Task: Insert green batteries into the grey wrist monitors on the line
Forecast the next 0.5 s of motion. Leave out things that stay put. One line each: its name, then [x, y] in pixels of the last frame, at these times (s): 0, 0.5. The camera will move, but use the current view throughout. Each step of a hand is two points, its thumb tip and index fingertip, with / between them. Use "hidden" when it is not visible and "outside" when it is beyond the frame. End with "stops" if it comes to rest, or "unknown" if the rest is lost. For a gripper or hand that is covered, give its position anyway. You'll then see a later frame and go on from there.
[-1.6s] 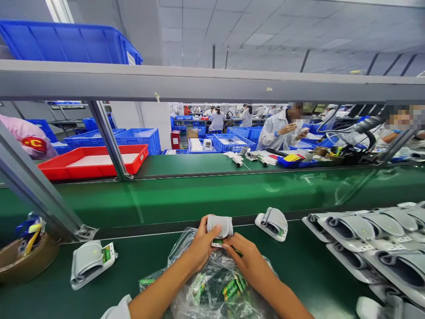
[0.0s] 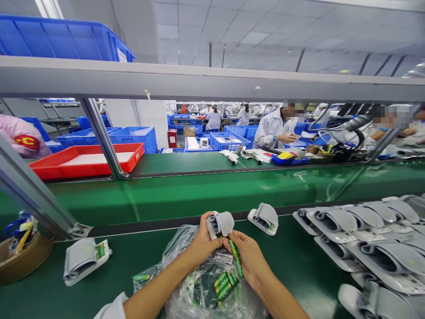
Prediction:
bunch of green batteries: [235, 253] [237, 242]
left hand: [227, 243]/[216, 216] [226, 234]/[215, 215]

